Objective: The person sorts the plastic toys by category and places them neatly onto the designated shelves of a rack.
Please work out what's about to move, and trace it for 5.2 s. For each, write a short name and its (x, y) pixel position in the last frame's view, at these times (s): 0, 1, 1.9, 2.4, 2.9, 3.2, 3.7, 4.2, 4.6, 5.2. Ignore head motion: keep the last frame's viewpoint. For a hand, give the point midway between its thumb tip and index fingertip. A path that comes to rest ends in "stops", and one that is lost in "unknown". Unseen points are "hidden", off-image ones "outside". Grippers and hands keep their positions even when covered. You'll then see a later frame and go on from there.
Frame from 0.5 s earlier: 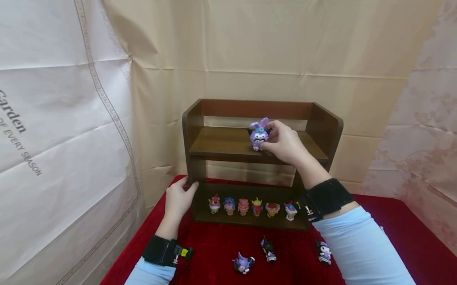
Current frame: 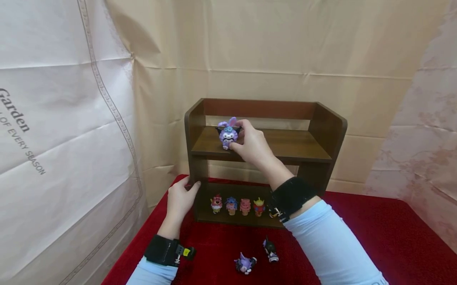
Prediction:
large purple bunny-eared figurine: (228, 135) (215, 131) stops
right hand: (233, 135) (219, 131) (232, 138) (256, 163) (277, 181) (287, 191) (311, 197) (323, 209) (325, 225) (322, 234)

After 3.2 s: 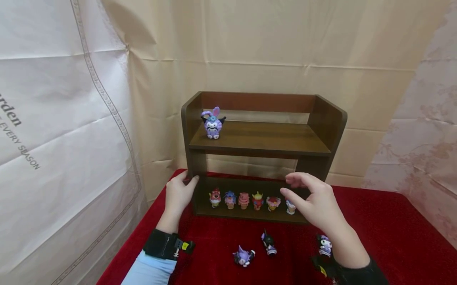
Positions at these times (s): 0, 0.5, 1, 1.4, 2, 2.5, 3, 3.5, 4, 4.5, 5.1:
small black-eared figurine with purple bow: (325, 245) (325, 245) (325, 245) (325, 245) (325, 245) (325, 247) (326, 248) (325, 248) (323, 245) (323, 234) (321, 217)
right hand: (285, 186) (310, 192) (321, 203) (323, 220) (320, 229) (318, 235) (319, 240) (321, 241) (319, 238) (318, 230) (316, 212)

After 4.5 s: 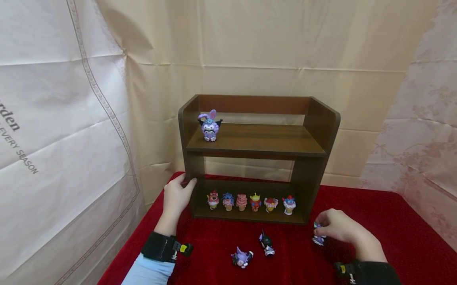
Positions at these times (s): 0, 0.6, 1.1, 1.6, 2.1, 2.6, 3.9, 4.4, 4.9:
small black-eared figurine with purple bow: (319, 234) (317, 216) (318, 207) (319, 201) (317, 199) (307, 191) (268, 118) (249, 126) (243, 132)
right hand: (315, 230) (313, 211) (314, 203) (315, 198) (313, 197) (303, 187) (265, 114) (245, 124) (239, 129)

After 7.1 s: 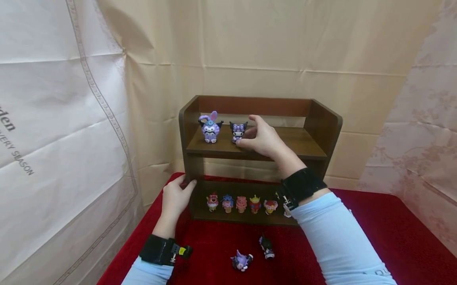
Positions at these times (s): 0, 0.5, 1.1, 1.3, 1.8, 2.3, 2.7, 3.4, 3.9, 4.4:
right hand: (244, 128) (258, 130) (277, 175) (276, 194) (283, 210) (284, 213) (279, 217) (267, 233) (263, 242) (262, 246)

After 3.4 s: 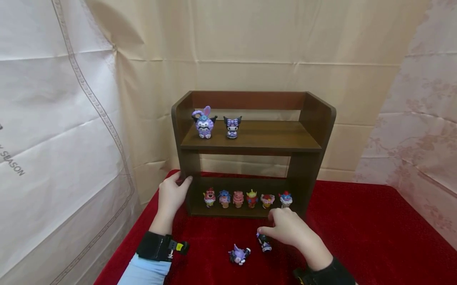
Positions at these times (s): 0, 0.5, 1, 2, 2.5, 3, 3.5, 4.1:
small black-eared figurine with striped bow: (264, 241) (264, 241) (265, 241) (266, 240) (267, 235) (266, 217) (269, 200) (276, 191)
right hand: (264, 227) (260, 236) (259, 240) (262, 240) (263, 234) (263, 215) (266, 199) (275, 190)

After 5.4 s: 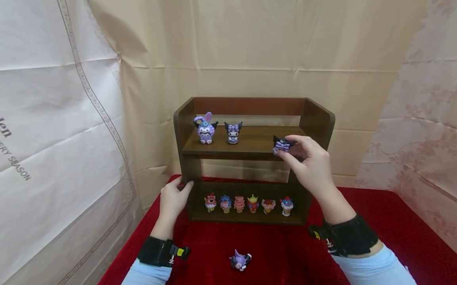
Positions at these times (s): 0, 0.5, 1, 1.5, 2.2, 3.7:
small black-eared figurine with striped bow: (283, 146) (272, 134) (266, 135) (260, 134) (255, 132) (256, 132)
right hand: (283, 147) (273, 132) (268, 127) (263, 129) (256, 128) (258, 127)

